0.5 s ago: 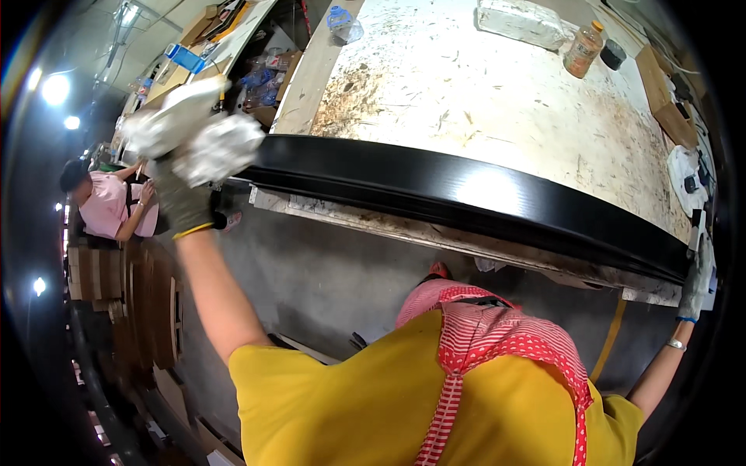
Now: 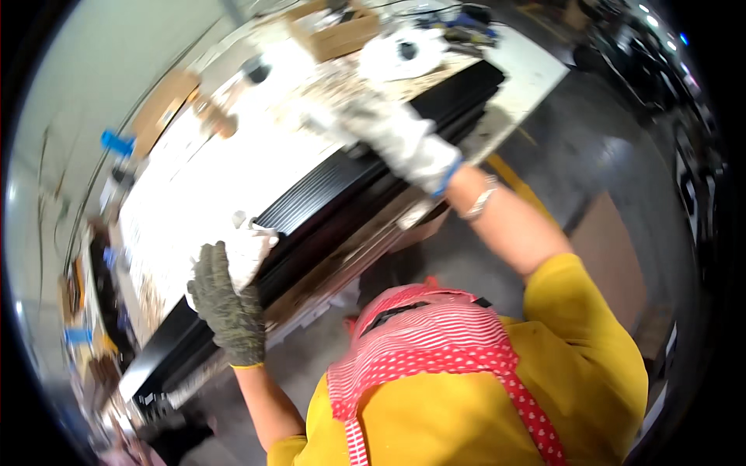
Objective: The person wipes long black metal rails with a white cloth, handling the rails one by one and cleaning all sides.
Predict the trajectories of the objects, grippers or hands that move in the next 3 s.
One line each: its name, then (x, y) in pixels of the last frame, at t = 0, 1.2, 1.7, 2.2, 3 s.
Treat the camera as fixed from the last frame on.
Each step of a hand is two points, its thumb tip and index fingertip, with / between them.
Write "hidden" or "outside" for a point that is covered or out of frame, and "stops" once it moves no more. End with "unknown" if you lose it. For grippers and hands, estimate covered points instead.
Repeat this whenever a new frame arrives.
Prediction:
white cloth: (242, 250) (476, 79) (502, 80) (496, 84) (407, 90)
long black metal rail: (305, 204) (341, 180) (376, 137) (363, 154) (319, 191)
left hand: (248, 275)/(217, 245) (479, 98)/(461, 64) (487, 81)/(473, 69) (481, 84)/(474, 63) (299, 78)/(267, 72)
right hand: (356, 130)/(341, 122) (461, 71)/(449, 66) (459, 87)/(460, 84) (458, 88)/(453, 82) (476, 98)/(465, 92)

